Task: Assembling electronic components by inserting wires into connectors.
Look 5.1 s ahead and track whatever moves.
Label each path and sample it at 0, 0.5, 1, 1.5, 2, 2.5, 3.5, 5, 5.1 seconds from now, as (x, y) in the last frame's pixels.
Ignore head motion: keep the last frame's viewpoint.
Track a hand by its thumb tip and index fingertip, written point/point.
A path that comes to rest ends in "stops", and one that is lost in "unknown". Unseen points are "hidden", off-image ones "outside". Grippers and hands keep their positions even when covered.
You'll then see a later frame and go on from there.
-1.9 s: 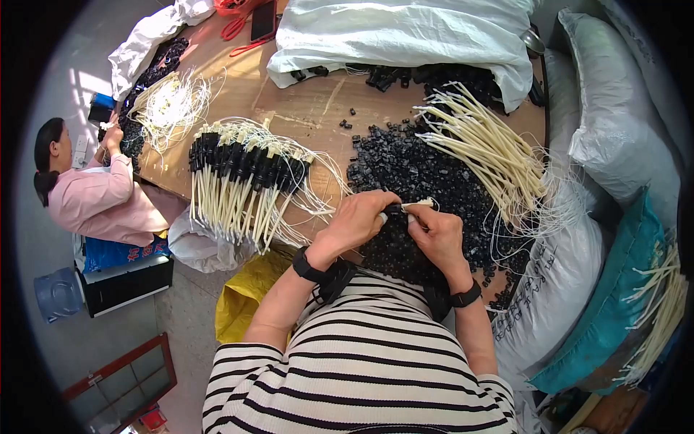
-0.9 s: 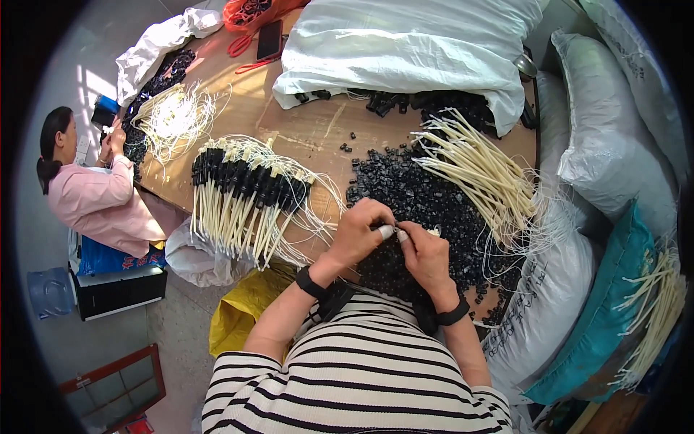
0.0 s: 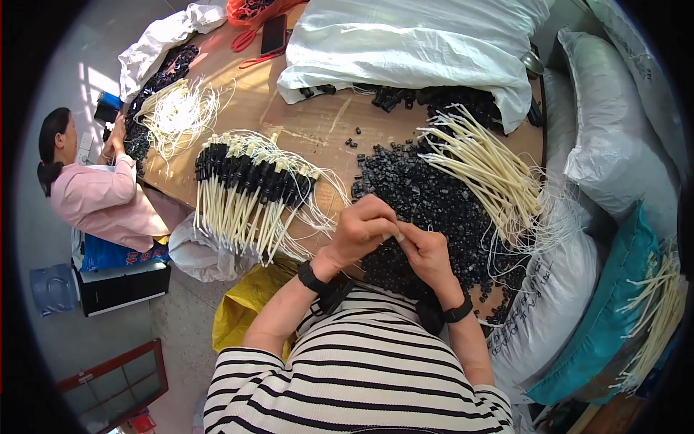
cream wired tube with black connector: (399, 230) (401, 231) (409, 213) (404, 220) (401, 223) (341, 197) hidden hidden hidden
cream tube with white wire: hidden hidden hidden hidden hidden hidden hidden (427, 221) (409, 211)
left hand: (390, 227)/(395, 228) (346, 148)/(350, 141) (406, 210)/(412, 195) (395, 206)/(394, 204) (397, 229)/(409, 213) (339, 200)/(344, 186) (400, 130)/(416, 103) (394, 216)/(417, 207) (396, 216)/(417, 203)
right hand: (399, 230)/(397, 224) (423, 224)/(421, 223) (415, 213)/(410, 212) (410, 223)/(410, 222) (425, 239)/(417, 221) (407, 213)/(409, 206) (468, 212)/(471, 200) (425, 225)/(431, 223) (420, 212)/(428, 214)

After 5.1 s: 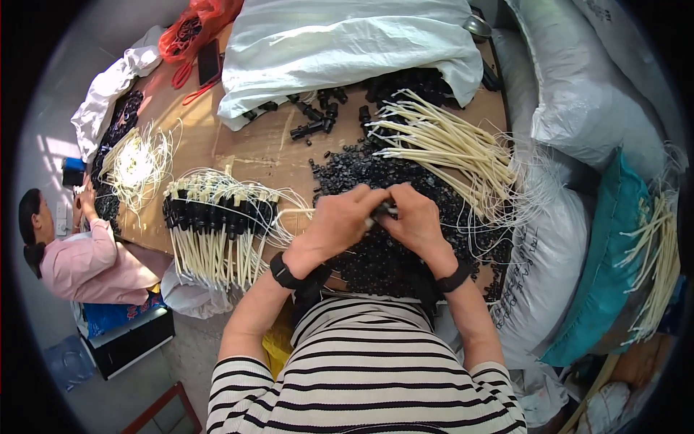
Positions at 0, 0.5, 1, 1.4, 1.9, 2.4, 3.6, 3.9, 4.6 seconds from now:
cream tube with white wire: (374, 212) (348, 205) (352, 213) (356, 218) (355, 234) (350, 232) (371, 231) (354, 228) (210, 225)
black plastic connector: (382, 209) (349, 203) (360, 212) (360, 217) (366, 222) (372, 227) (376, 229) (360, 227) (213, 212)
left hand: (361, 220)/(379, 203) (357, 215)/(357, 204) (347, 220)/(358, 202) (355, 222)/(363, 203) (347, 232)/(353, 229) (310, 196)/(317, 182) (369, 237)/(378, 212) (357, 230)/(362, 214) (210, 215)/(205, 205)
right hand: (385, 209)/(395, 209) (374, 227)/(372, 213) (377, 216)/(376, 209) (373, 226)/(371, 218) (362, 237)/(356, 231) (381, 218)/(380, 218) (391, 223)/(382, 215) (388, 238)/(372, 223) (363, 189)/(356, 178)

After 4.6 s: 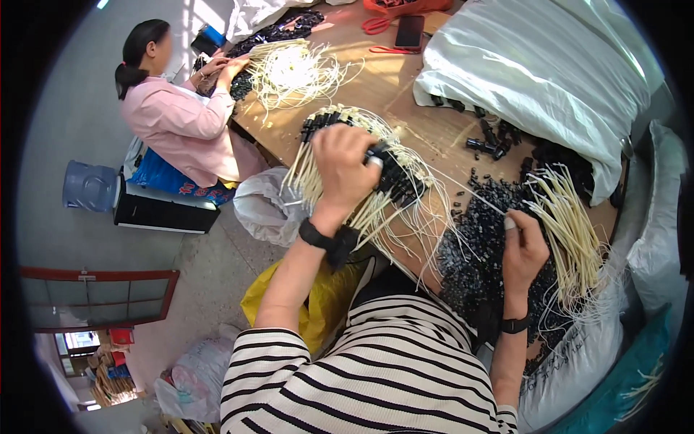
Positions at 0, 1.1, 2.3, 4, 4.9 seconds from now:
cream tube with white wire: hidden (521, 218) (471, 210) (476, 248) (467, 244)
black plastic connector: hidden (473, 174) (463, 209) (481, 249) (478, 248)
left hand: (370, 154)/(373, 144) (465, 174)/(472, 161) (455, 216)/(475, 201) (464, 250)/(488, 238) (450, 193)/(466, 178)
right hand: (511, 221)/(512, 209) (529, 255)/(533, 240) (548, 309)/(561, 307) (485, 255)/(486, 246) (489, 248)/(488, 245)

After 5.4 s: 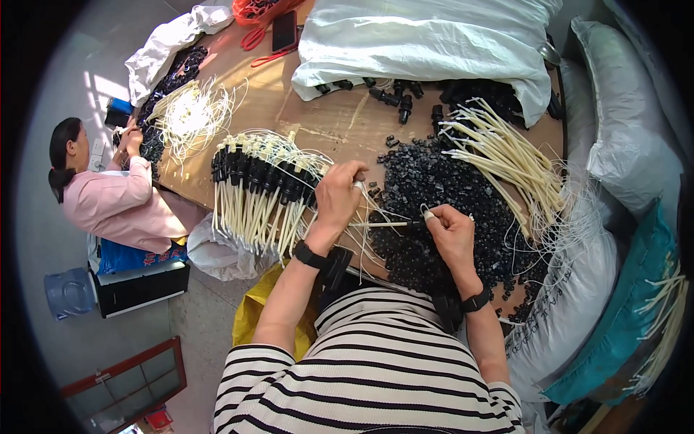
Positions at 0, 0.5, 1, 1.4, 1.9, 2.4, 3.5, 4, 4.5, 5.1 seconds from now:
cream tube with white wire: (403, 224) (405, 223) (407, 219) (416, 216) (422, 216) (412, 219) hidden hidden hidden hidden
cream tube with white wire: hidden hidden hidden hidden hidden hidden (492, 183) (456, 175) (448, 210) (407, 191)
black plastic connector: hidden hidden hidden hidden hidden hidden hidden (392, 148) (418, 194) (399, 196)
left hand: (359, 182)/(368, 168) (362, 175)/(374, 165) (404, 198)/(408, 191) (413, 208)/(418, 198) (417, 225)/(431, 204) (407, 232)/(417, 220) (406, 121)/(412, 106) (388, 156)/(398, 140) (408, 200)/(417, 189) (406, 209)/(407, 200)
right hand: (427, 213)/(427, 216) (429, 214)/(429, 217) (428, 209)/(426, 212) (424, 210)/(422, 210) (447, 216)/(441, 205) (430, 233)/(416, 214) (502, 203)/(507, 196) (479, 204)/(482, 199) (463, 215)/(465, 201) (414, 229)/(419, 218)

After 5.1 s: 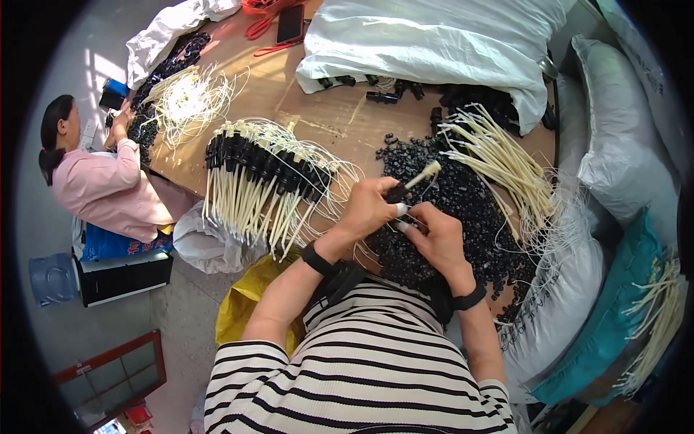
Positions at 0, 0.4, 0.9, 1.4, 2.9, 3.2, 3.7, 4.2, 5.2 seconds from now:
cream tube with white wire: (403, 188) (397, 199) (397, 217) (391, 224) (411, 212) (411, 216) (439, 230) (424, 233) hidden
black plastic connector: (395, 193) (392, 201) (400, 215) (406, 224) (411, 210) (411, 214) (438, 226) hidden hidden
left hand: (401, 206)/(402, 197) (382, 207)/(397, 197) (393, 225)/(409, 209) (379, 169)/(384, 159) (404, 205)/(410, 200) (408, 212)/(417, 205) (435, 220)/(451, 210) (409, 240)/(415, 230) (269, 122)/(244, 107)
right hand: (408, 226)/(414, 215) (422, 214)/(421, 207) (410, 221)/(410, 217) (419, 218)/(416, 215) (419, 214)/(419, 211) (421, 218)/(422, 215) (444, 232)/(442, 226) (427, 237)/(424, 228) (349, 221)/(338, 209)

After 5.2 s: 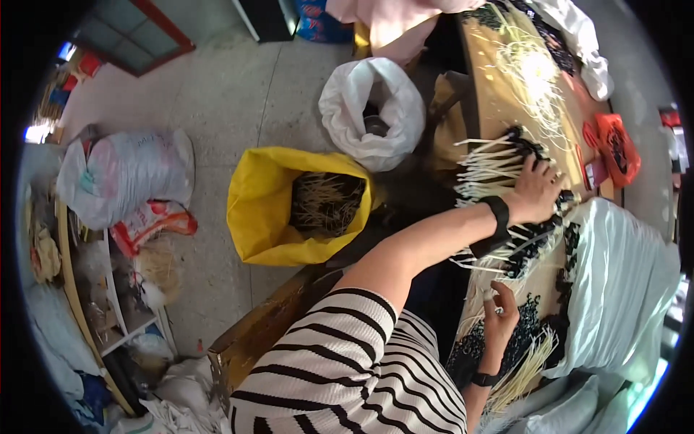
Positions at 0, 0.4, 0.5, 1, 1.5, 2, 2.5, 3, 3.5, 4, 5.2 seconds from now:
bundle of cream tubes with black connectors: (510, 190) (510, 190) (510, 190) (510, 190) (510, 190) (510, 190) (517, 207) (517, 181) (530, 191) (364, 175) (306, 196)
yellow woven sack: (298, 206) (298, 206) (298, 206) (294, 209) (302, 197) (324, 199) stops
left hand: (550, 202)/(561, 175) (526, 194)/(539, 166) (476, 148)/(487, 124) (242, 218)/(234, 211) (243, 207)/(237, 206) (356, 159)/(366, 116) (484, 191)/(508, 141) (492, 179)/(495, 151) (492, 194)/(506, 182) (372, 205)/(371, 191) (327, 207)/(327, 207)
right hand: (487, 298)/(493, 285) (482, 280)/(491, 264) (458, 269)/(465, 249) (335, 189)/(332, 159) (359, 157)/(369, 157) (434, 267)/(442, 252) (495, 231)/(492, 229) (495, 190)/(495, 181) (501, 203)/(510, 184) (368, 218)/(362, 197) (347, 195)/(344, 180)

